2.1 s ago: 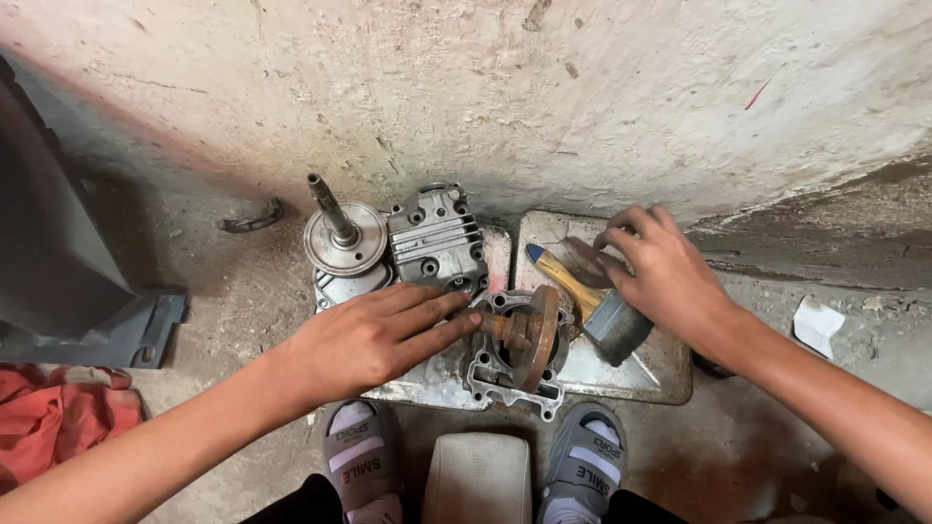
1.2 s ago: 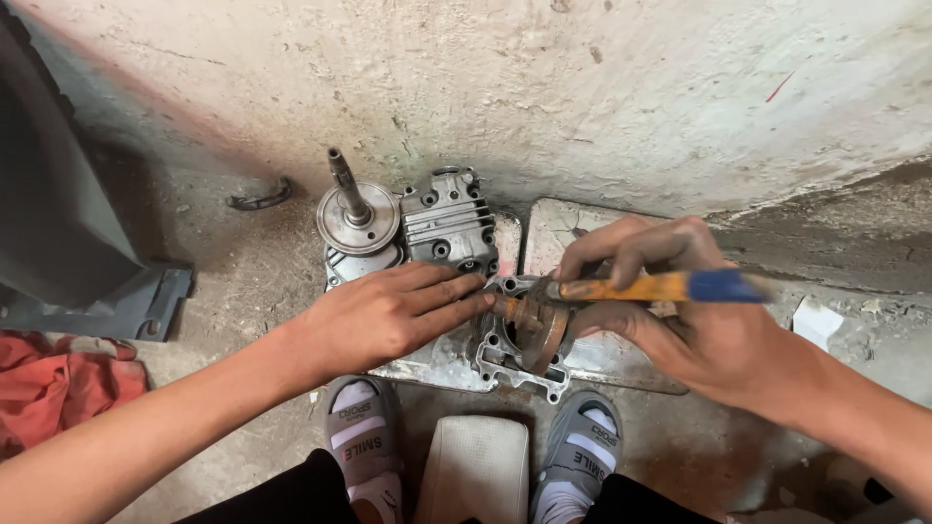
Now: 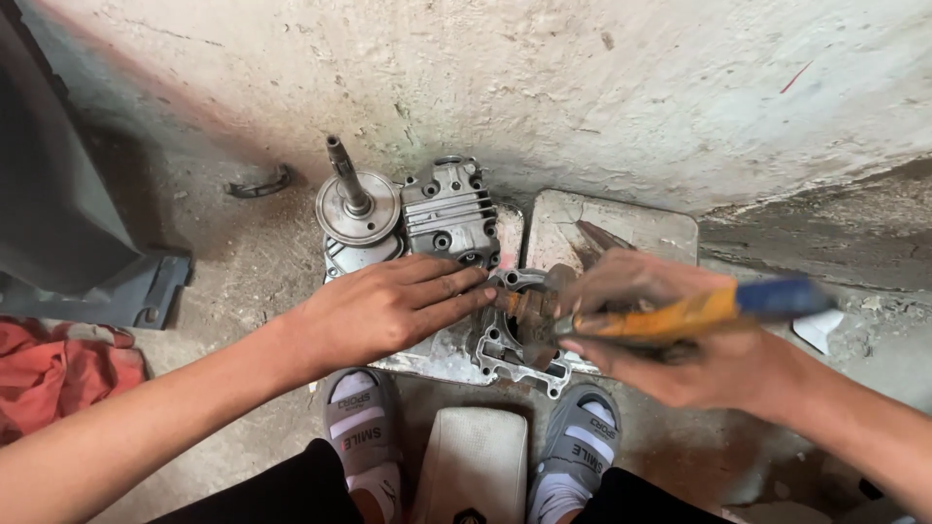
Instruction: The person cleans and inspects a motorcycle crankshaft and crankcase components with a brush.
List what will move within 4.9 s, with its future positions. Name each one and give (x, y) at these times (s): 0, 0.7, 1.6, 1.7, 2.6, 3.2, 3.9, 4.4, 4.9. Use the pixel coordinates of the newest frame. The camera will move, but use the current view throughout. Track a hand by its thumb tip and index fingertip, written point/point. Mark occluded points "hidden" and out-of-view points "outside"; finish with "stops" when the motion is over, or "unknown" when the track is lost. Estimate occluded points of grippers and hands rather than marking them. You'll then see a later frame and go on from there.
yellow paintbrush with blue tip: (655, 322) (659, 229) (650, 245) (648, 242) (626, 398) (646, 232) (579, 265) stops
right hand: (574, 354)/(581, 322) (588, 257)/(596, 223) (585, 271)/(598, 238) (580, 262)/(591, 232) (551, 394)/(539, 382) (614, 255)/(625, 246) (607, 252)/(590, 242) (613, 232)/(604, 205) (588, 260)/(579, 222)

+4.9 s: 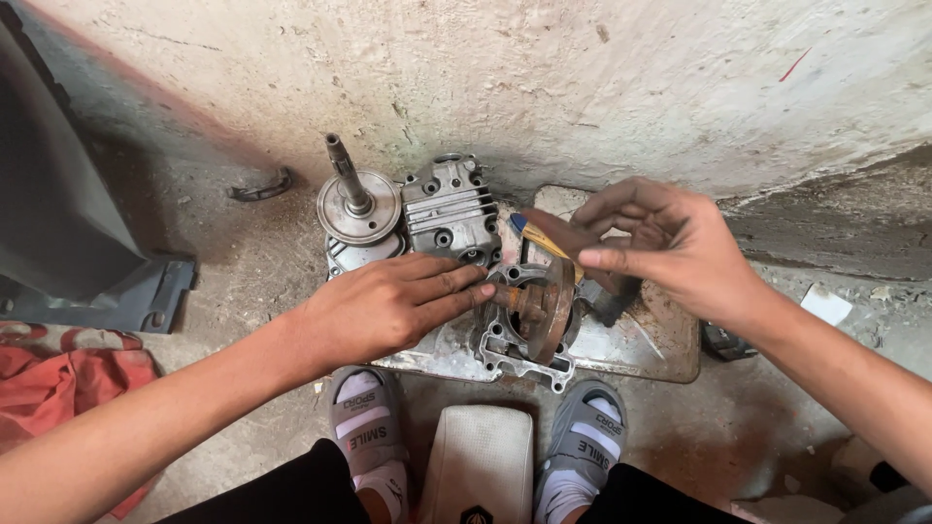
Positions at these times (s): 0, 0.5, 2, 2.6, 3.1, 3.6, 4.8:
folded brown sandpaper: (571, 243) (579, 268) (562, 295) (570, 290) (565, 301) (563, 306) (552, 300)
right hand: (588, 257)/(579, 219) (586, 287)/(569, 251) (591, 320)/(563, 303) (601, 296)/(567, 287) (609, 323)/(563, 325) (595, 339)/(561, 337) (605, 294)/(572, 297)

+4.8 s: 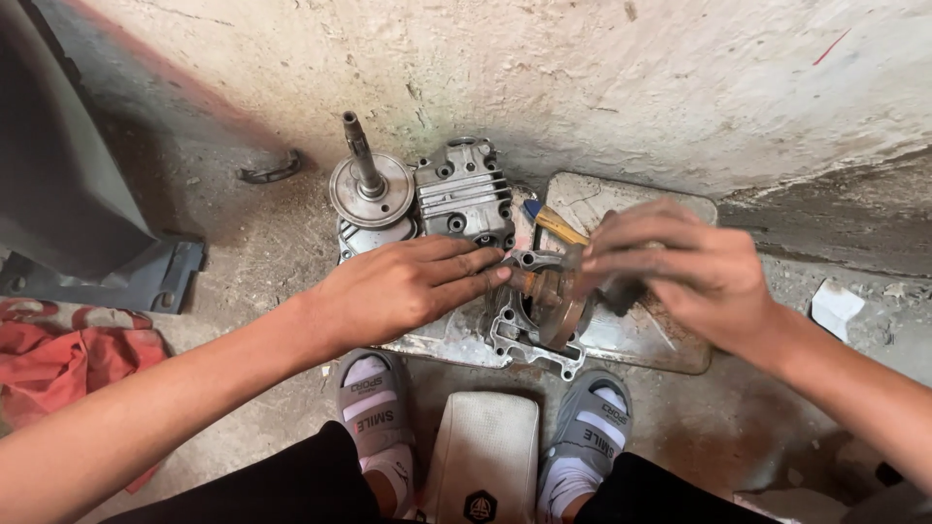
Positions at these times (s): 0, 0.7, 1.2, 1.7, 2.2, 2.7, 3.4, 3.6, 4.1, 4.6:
folded brown sandpaper: (582, 284) (581, 285) (579, 291) (582, 295) (575, 295) (587, 303) (586, 293) (583, 281) (575, 292) (573, 294)
right hand: (622, 284)/(588, 285) (621, 291)/(582, 296) (620, 296)/(578, 301) (593, 340)/(565, 332) (618, 289)/(579, 294) (599, 339)/(566, 334) (618, 318)/(578, 324) (618, 289)/(584, 291) (619, 293)/(579, 296) (606, 318)/(562, 327)

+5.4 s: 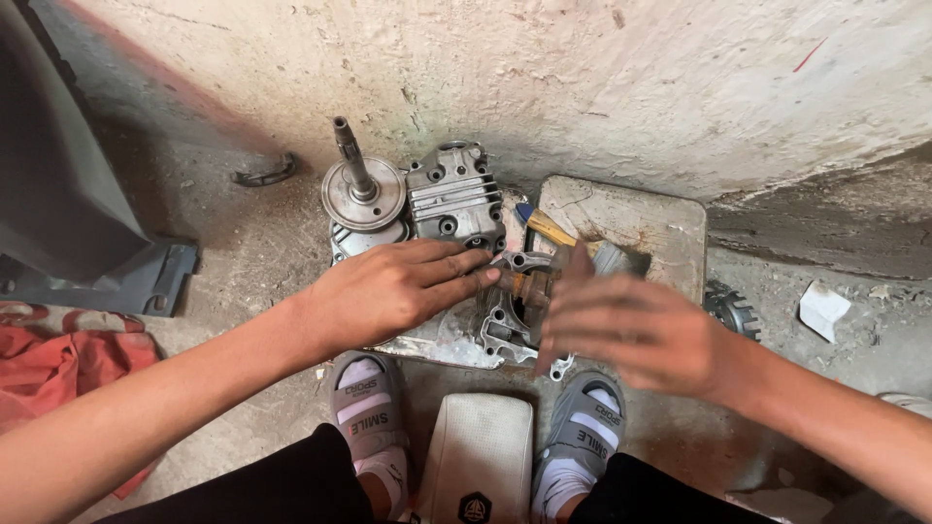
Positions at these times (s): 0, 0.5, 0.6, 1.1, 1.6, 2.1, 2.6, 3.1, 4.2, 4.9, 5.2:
right hand: (589, 317)/(555, 325) (599, 317)/(571, 321) (609, 287)/(574, 294) (591, 320)/(556, 328) (595, 297)/(564, 301) (599, 280)/(564, 284) (592, 301)/(557, 319) (599, 286)/(565, 296) (567, 363)/(542, 360) (597, 309)/(562, 318) (597, 292)/(566, 293)

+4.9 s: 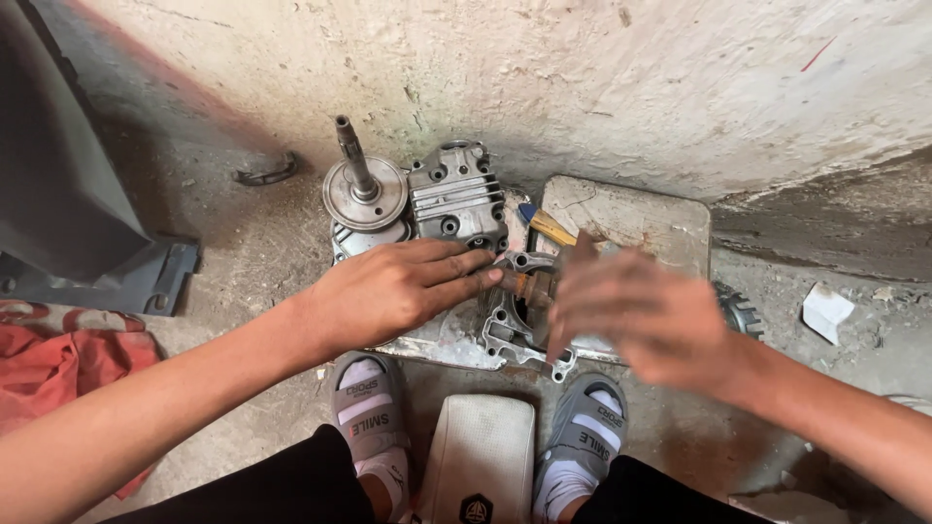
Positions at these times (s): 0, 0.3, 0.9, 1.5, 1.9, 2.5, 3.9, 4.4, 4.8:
folded brown sandpaper: (571, 294) (571, 287) (563, 302) (566, 294) (588, 245) (588, 249) (573, 288) stops
right hand: (602, 310)/(566, 319) (602, 293)/(571, 294) (594, 331)/(560, 339) (578, 377)/(547, 365) (590, 251)/(572, 239) (587, 258)/(572, 251) (590, 309)/(566, 315) (587, 286)/(574, 284) (598, 280)/(577, 276)

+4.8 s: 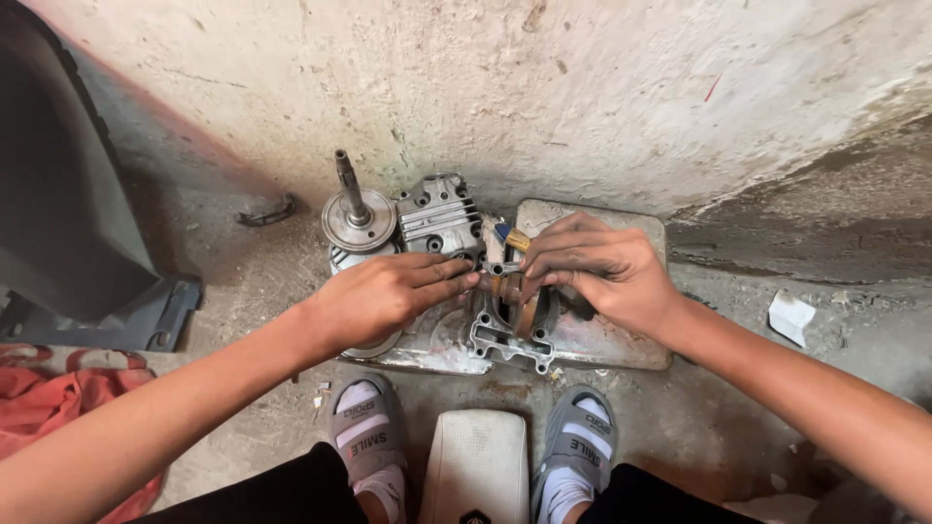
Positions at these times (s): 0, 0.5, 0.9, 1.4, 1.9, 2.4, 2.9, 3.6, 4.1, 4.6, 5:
yellow paintbrush with blue tip: (521, 243) (521, 243) (521, 243) (521, 243) (521, 243) (521, 243) (521, 243) (521, 243) (521, 243) (553, 259) (585, 241)
folded brown sandpaper: (534, 278) (547, 261) (560, 251) (554, 241) (555, 240) (573, 256) (570, 249) (538, 247) (567, 226) (559, 218) (559, 218)
rusty crankshaft half: (514, 294) (525, 299) (518, 289) (513, 282) (512, 277) (503, 274) (500, 258) (503, 262) (509, 265) stops
left hand: (422, 300)/(475, 272) (435, 296)/(478, 265) (427, 281)/(472, 248) (439, 259)/(469, 235) (448, 242)/(467, 229) (460, 255)/(467, 223) (456, 242)/(459, 223) (456, 252)/(456, 233) (459, 260)/(457, 241) (461, 262)/(461, 247) (461, 258)/(464, 247)
right hand: (555, 276)/(536, 272) (552, 271)/(537, 259) (560, 257)/(546, 245) (559, 247)/(550, 232) (557, 252)/(552, 232) (553, 255)/(548, 238) (551, 258)/(552, 234) (559, 262)/(530, 230) (569, 229)/(566, 209) (557, 276)/(551, 237) (570, 238)/(596, 240)

